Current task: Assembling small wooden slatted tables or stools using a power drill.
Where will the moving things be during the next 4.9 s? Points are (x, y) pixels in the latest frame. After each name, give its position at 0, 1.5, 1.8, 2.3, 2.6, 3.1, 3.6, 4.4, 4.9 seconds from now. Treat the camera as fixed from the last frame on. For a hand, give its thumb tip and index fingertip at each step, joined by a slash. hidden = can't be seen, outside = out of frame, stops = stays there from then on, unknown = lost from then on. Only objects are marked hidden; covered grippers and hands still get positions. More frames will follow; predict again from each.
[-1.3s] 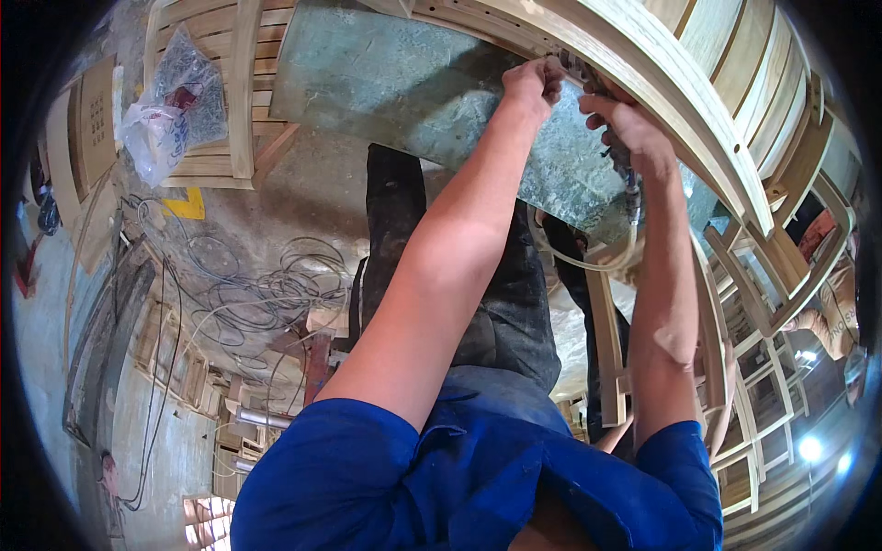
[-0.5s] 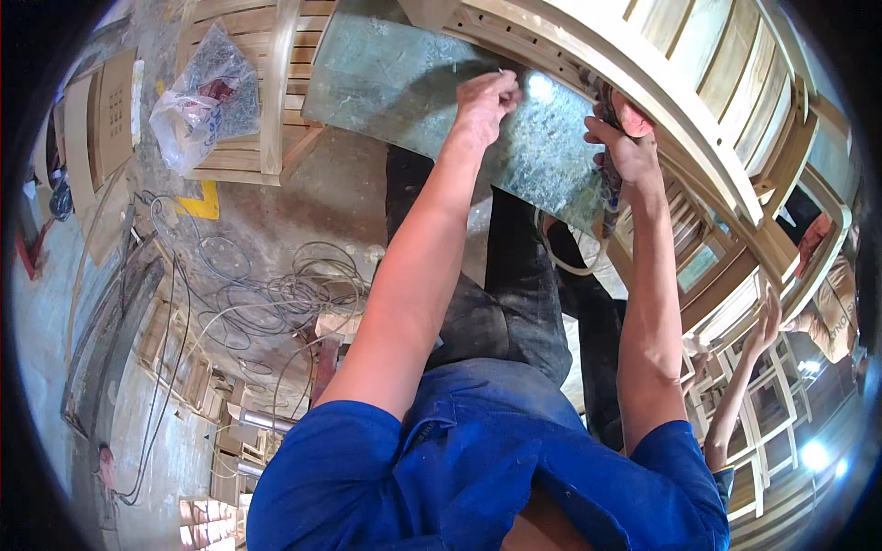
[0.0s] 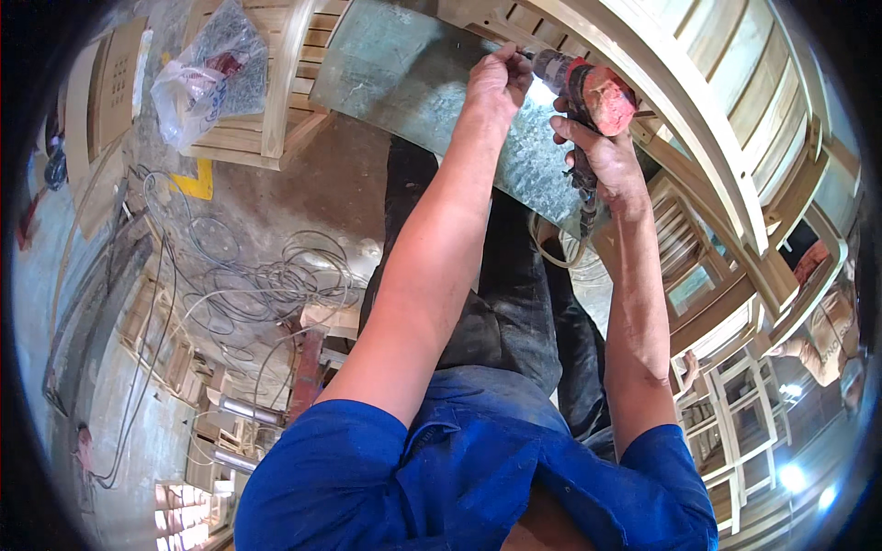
red power drill with air hose: (590, 94) (517, 67) (609, 172) (648, 219) (662, 210) (667, 190) (643, 205) (555, 225) (467, 247)
slatted wooden table with shelf: (703, 69) (703, 69) (703, 69) (703, 69) (703, 69) (703, 69) (703, 69) (695, 69) (620, 1)
left hand: (512, 40)/(513, 48) (443, 104)/(438, 97) (532, 111)/(528, 113) (625, 140)/(622, 145) (640, 139)/(642, 146) (660, 120)/(663, 130) (602, 126)/(598, 123) (667, 29)/(648, 29) outside
right hand: (552, 124)/(559, 105) (507, 87)/(518, 70) (582, 189)/(607, 159) (620, 225)/(631, 213) (633, 205)/(640, 199) (643, 181)/(647, 180) (654, 160)/(651, 157) (558, 137)/(574, 129) (487, 273)/(499, 236)

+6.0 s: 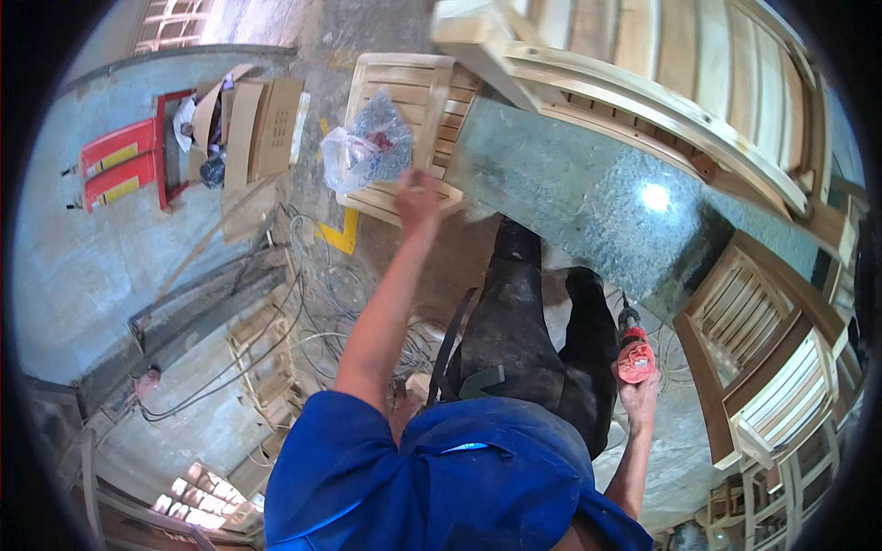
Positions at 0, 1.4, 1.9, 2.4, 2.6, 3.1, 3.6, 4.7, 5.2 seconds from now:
red power drill with air hose: (634, 353) (645, 218) (680, 218) (681, 191) (672, 165) (674, 177) (662, 163) (594, 116) (599, 116)
left hand: (426, 175)/(422, 171) (590, 145)/(590, 154) (640, 153)/(646, 161) (647, 142)/(652, 148) (635, 130)/(635, 137) (597, 163)/(600, 165) (598, 138)/(603, 144) (563, 103)/(569, 94) (571, 106)/(579, 112)
right hand: (617, 368)/(634, 357) (614, 238)/(629, 227) (647, 229)/(657, 219) (651, 201)/(661, 193) (641, 177)/(648, 173) (647, 171)/(653, 168) (632, 186)/(644, 172) (575, 144)/(583, 131) (578, 130)/(585, 123)

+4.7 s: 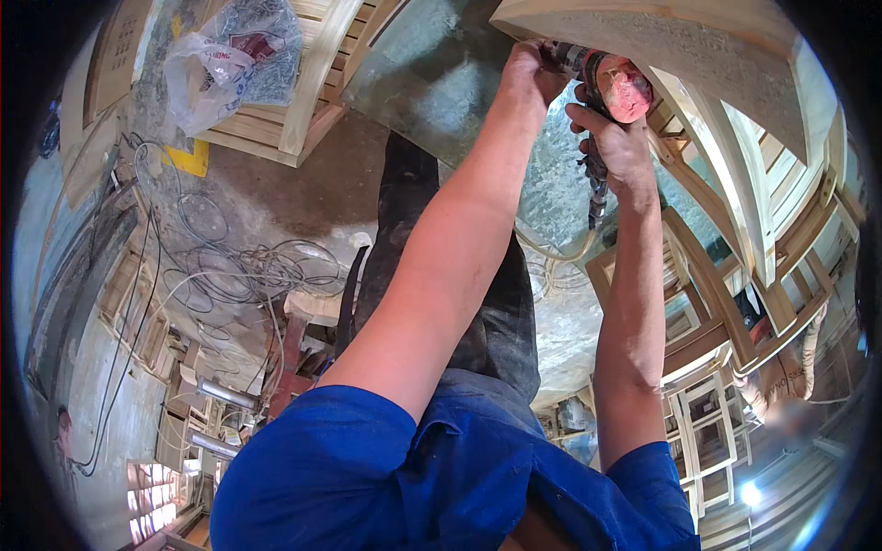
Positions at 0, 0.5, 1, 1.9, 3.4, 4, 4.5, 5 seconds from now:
red power drill with air hose: (609, 85) (617, 90) (596, 72) (604, 106) (677, 218) (639, 194) (669, 173) (634, 444)
left hand: (540, 30)/(553, 23) (546, 35)/(556, 46) (538, 24)/(545, 33) (208, 61)/(204, 65) (679, 153)/(679, 165) (562, 147)/(553, 145) (452, 106)/(447, 111) (418, 76)/(385, 40)
right hand: (571, 108)/(582, 92) (582, 94)/(590, 84) (567, 87)/(577, 75) (557, 81)/(551, 80) (654, 208)/(657, 207) (673, 173)/(673, 172) (665, 179)/(667, 173) (613, 455)/(630, 440)

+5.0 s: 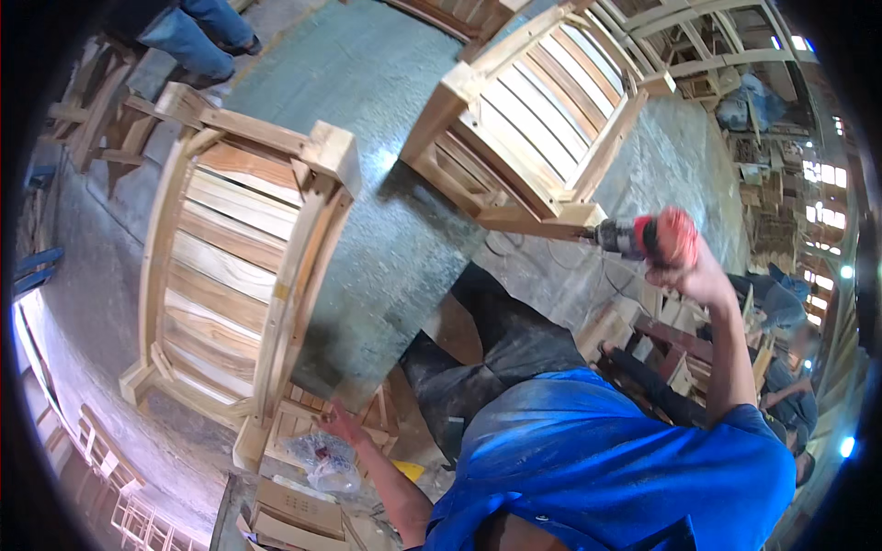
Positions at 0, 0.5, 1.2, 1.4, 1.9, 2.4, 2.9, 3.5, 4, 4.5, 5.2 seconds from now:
red power drill with air hose: (655, 238) (638, 98) (575, 110) stops
slatted wooden table with shelf: (232, 269) (232, 269) (261, 251) (251, 253) (293, 367) (301, 298) (295, 321) (410, 408) (439, 384) (438, 386) (431, 375)
left hand: (341, 388)/(326, 396) (293, 370)/(279, 374) (315, 343)/(300, 345) (311, 350)/(293, 354) (200, 415)/(216, 400) (167, 362)/(180, 344) (171, 318)/(135, 315) (243, 316)/(241, 330) (249, 331)/(251, 362) (250, 323)/(247, 352) (241, 333)/(247, 353)
right hand: (653, 284)/(648, 243) (640, 123)/(641, 99) (395, 134)/(384, 133) (380, 131)/(368, 131) (349, 112)/(346, 147) (370, 106)/(359, 130) (432, 270)/(443, 198) (543, 366)/(544, 352) (544, 411)/(560, 381) (530, 422)/(549, 384) (528, 432)/(551, 397)

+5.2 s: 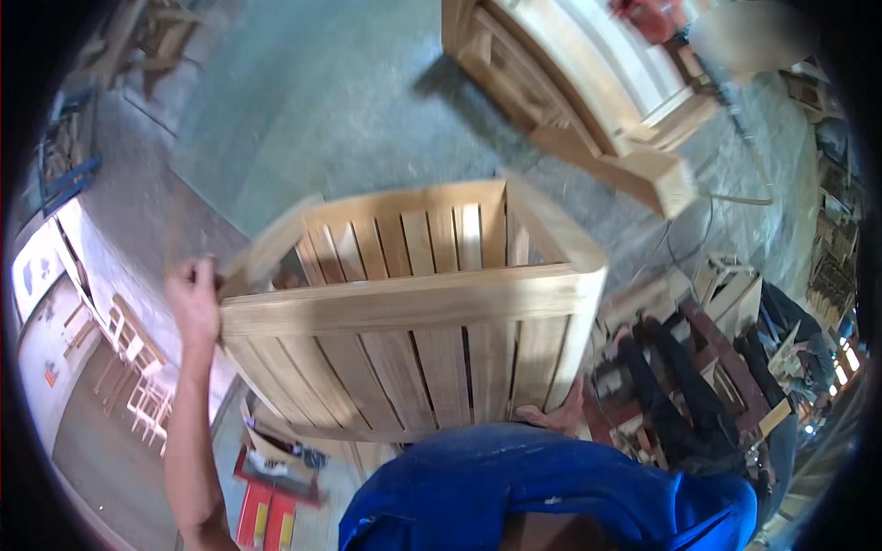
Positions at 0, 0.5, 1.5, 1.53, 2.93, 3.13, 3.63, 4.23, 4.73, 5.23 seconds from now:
red power drill with air hose: (653, 17) (653, 17) (653, 17) (653, 17) (728, 43) (793, 217) (581, 306) (464, 333) (455, 332) (473, 319)
slatted wooden table with shelf: (411, 324) (408, 322) (157, 93) (160, 90) (181, 60) stops
slatted wooden table with shelf: (579, 83) (579, 83) (579, 83) (579, 83) (660, 28) (585, 45) (391, 177) stops
left hand: (207, 255)/(216, 273) (205, 234)/(204, 245) (164, 184)/(118, 178) (167, 170)/(123, 164) (581, 98)/(552, 94) (501, 160)/(481, 152) (299, 319)/(306, 303) (345, 335)/(341, 334) (338, 365)/(335, 362) (335, 378)/(335, 373)
right hand: (517, 406)/(558, 371) (534, 374)/(557, 350) (413, 247)/(422, 187) (458, 271)/(472, 221) (720, 76)/(712, 23) (762, 232)/(767, 198) (592, 315)/(592, 295) (491, 337)/(470, 311) (478, 344)/(460, 317) (500, 324)/(494, 314)

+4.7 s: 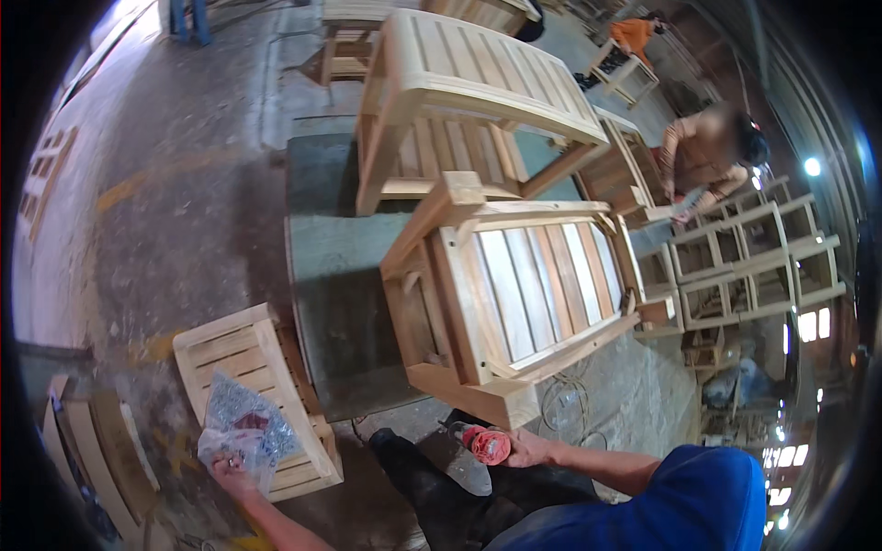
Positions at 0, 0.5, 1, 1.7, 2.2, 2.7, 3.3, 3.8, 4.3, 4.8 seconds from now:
red power drill with air hose: (484, 442) (486, 440) (518, 417) (504, 400) (484, 391) (471, 381) (474, 379) (551, 370) (554, 367) (533, 361)
left hand: (221, 459)/(218, 454) (226, 466)/(229, 462) (453, 393)/(455, 395) (440, 364)/(447, 366) (427, 349)/(434, 341) (433, 399)/(438, 397) (421, 415)/(421, 408) (477, 357)/(482, 357) (476, 355)/(482, 356) (470, 341)/(479, 334)
right hand: (494, 462)/(478, 437) (507, 454)/(504, 444) (522, 419)/(520, 404) (503, 399)/(503, 389) (484, 390)/(486, 382) (466, 385)/(462, 371) (449, 383)/(442, 366) (537, 389)/(533, 374) (545, 387)/(534, 372) (522, 377)/(519, 362)

